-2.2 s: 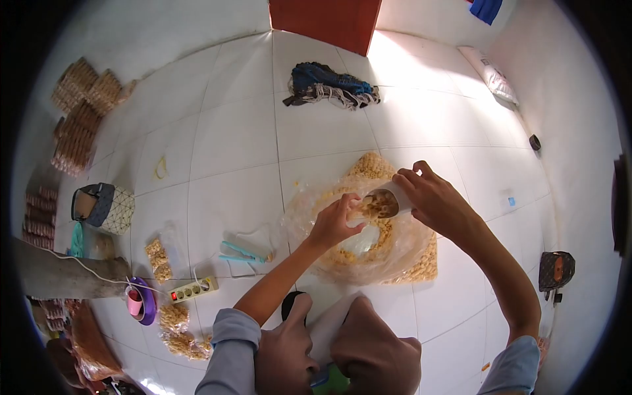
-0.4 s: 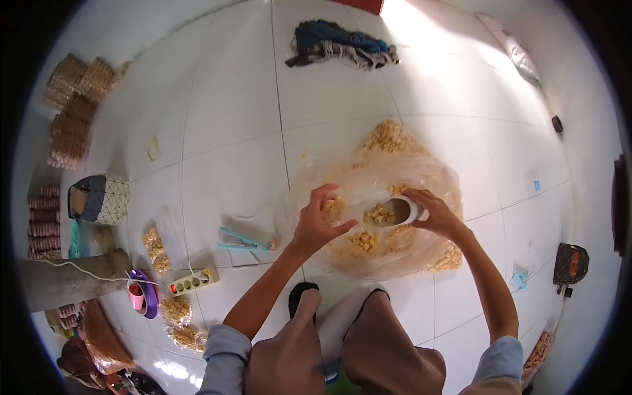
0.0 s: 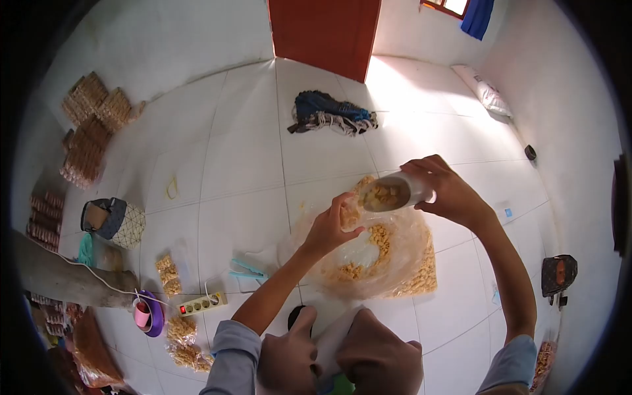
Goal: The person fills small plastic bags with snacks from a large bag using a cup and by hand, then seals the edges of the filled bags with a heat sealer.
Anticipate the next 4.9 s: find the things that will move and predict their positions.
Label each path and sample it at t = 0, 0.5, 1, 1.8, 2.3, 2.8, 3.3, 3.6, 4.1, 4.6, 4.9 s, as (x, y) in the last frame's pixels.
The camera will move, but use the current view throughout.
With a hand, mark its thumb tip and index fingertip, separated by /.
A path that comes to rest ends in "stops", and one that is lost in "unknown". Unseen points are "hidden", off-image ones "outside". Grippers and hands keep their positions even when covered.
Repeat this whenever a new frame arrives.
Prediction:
white plastic scoop cup: (395, 193) (383, 194) (360, 258) (356, 258) (356, 258) (356, 258) (356, 258) (352, 255) (350, 271) (378, 201) (376, 193)
small clear bag filled with snacks: (350, 214) (349, 211) (333, 228) (376, 208) (369, 217) (334, 236) (314, 226) (319, 244) (322, 251) (335, 228) (341, 218)
left hand: (362, 231)/(349, 195) (362, 229)/(347, 194) (350, 240)/(331, 216) (377, 225)/(368, 196) (373, 246)/(365, 205) (349, 247)/(345, 221) (326, 234)/(322, 223) (330, 248)/(325, 240) (331, 255)/(326, 247) (344, 234)/(338, 222) (352, 226)/(342, 209)
right hand: (422, 204)/(407, 169) (416, 189)/(395, 168) (368, 269)/(371, 248) (400, 197)/(405, 191) (402, 200)/(406, 196) (347, 217)/(347, 212) (368, 221)/(367, 215) (363, 264)/(361, 249) (358, 276)/(347, 266) (394, 218)/(388, 190) (398, 211)/(383, 176)

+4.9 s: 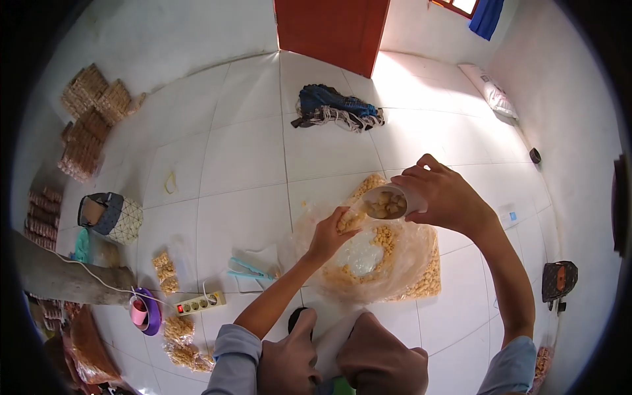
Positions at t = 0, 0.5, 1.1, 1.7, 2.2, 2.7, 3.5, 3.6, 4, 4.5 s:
white plastic scoop cup: (393, 200) (373, 252) (358, 257) stops
small clear bag filled with snacks: (350, 221) (341, 230) (384, 214) (404, 233) (361, 271) (371, 271) (204, 335) (164, 340) (157, 295) (210, 295)
left hand: (360, 230)/(350, 212) (350, 238)/(341, 223) (395, 232)/(388, 207) (399, 179)/(397, 180) (368, 243)/(362, 244) (379, 245)/(370, 242) (138, 294)/(148, 283) (105, 313)/(110, 300) (159, 292)/(155, 277) (212, 298)/(206, 290)
right hand: (414, 219)/(399, 181) (373, 266)/(381, 247) (394, 195)/(386, 184) (440, 189)/(425, 177) (377, 243)/(374, 253) (386, 242)/(380, 246) (172, 293)/(185, 284) (134, 299)/(144, 288) (139, 268)/(145, 265) (243, 277)/(245, 259)

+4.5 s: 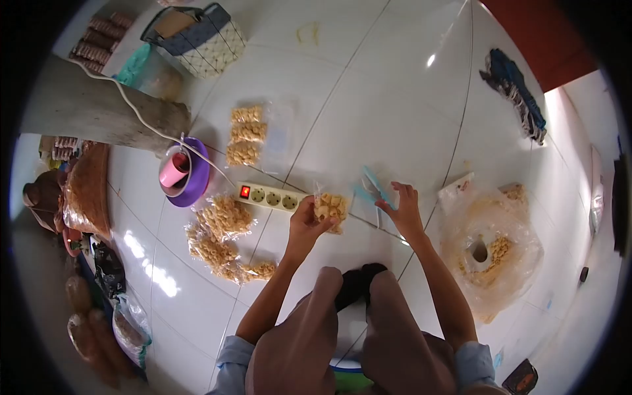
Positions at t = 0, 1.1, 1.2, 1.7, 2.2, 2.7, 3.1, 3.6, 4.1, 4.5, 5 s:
small clear bag filled with snacks: (331, 210) (353, 213) (355, 211) (363, 224) (364, 226) (365, 227) (365, 227) (363, 226) (366, 219) (351, 203) (363, 194)
light blue heat sealer: (376, 192) (414, 214) (410, 216) (398, 216) (391, 216) (391, 216) (392, 216) (395, 211) (405, 210) (408, 214) (397, 223)
left hand: (334, 217)/(325, 199) (354, 221)/(350, 202) (358, 219)/(353, 201) (365, 231)/(362, 212) (371, 234)/(365, 214) (370, 235)/(363, 216) (368, 236)/(363, 217) (368, 234)/(362, 216) (365, 226)/(361, 211) (363, 216)/(354, 193) (348, 208)/(353, 175)
right hand: (378, 203)/(392, 182) (418, 239)/(422, 219) (416, 240)/(419, 221) (406, 242)/(407, 222) (401, 239)/(402, 220) (401, 236)/(403, 222) (401, 235)/(404, 220) (404, 234)/(408, 214) (410, 231)/(414, 214) (413, 235)/(416, 220) (401, 242)/(402, 227)

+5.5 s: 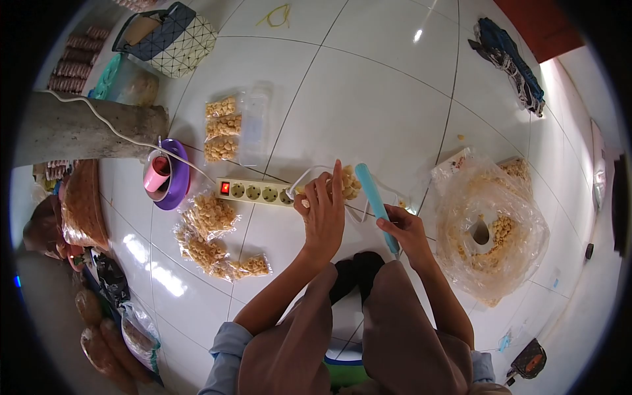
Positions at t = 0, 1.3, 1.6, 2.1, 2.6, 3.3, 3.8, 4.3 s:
small clear bag filled with snacks: (349, 183) (346, 183) (345, 189) (205, 226) (193, 253) hidden hidden hidden
light blue heat sealer: (376, 203) (394, 177) (385, 172) (386, 179) stops
left hand: (334, 200)/(334, 165) (336, 204)/(330, 166) (351, 199)/(338, 180) (200, 240)/(190, 226) (192, 255)/(185, 253) (316, 260)/(313, 251) (417, 220)/(421, 207) (431, 189)/(444, 175)
right hand: (378, 221)/(381, 209) (390, 196)/(406, 183) (386, 187)/(404, 172) (216, 243)/(213, 216) (201, 251)/(188, 237) (502, 234)/(494, 221) (423, 224)/(430, 208) (439, 194)/(458, 171)

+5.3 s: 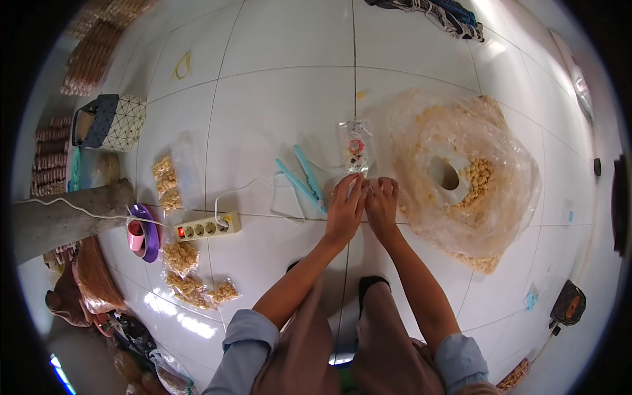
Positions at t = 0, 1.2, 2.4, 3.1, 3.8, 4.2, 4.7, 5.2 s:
small empty clear plastic bag: hidden hidden (491, 326) (463, 359) (442, 383) outside (515, 347) (435, 198)

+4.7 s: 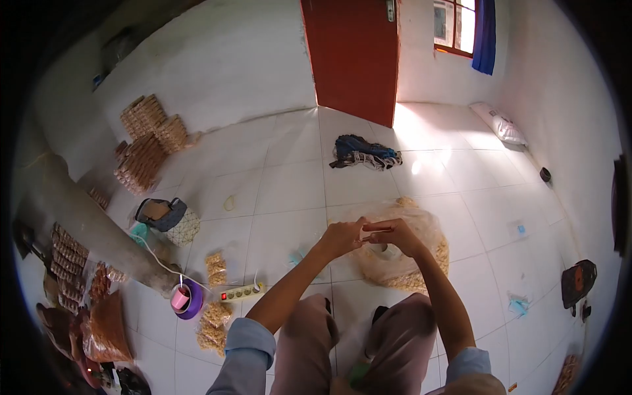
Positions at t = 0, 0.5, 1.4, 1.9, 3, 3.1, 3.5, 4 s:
white plastic scoop cup: (384, 248) (384, 248) (369, 266) (383, 250) (386, 255) (392, 244) (399, 217) (393, 220)
small empty clear plastic bag: (366, 234) (366, 249) (359, 269) (355, 266) (356, 251) (359, 244) (372, 232) (373, 231)
left hand: (365, 245)/(365, 222) (369, 251)/(369, 248) (362, 271)/(362, 267) (359, 265)/(357, 263) (363, 253)/(357, 244) (366, 248)/(359, 238) (375, 239)/(370, 222) (375, 239)/(374, 223)
right hand: (374, 236)/(366, 227) (387, 252)/(391, 235) (377, 272)/(370, 262) (391, 261)/(385, 245) (399, 261)/(387, 247) (405, 253)/(394, 236) (411, 228)/(402, 208) (408, 228)/(397, 209)

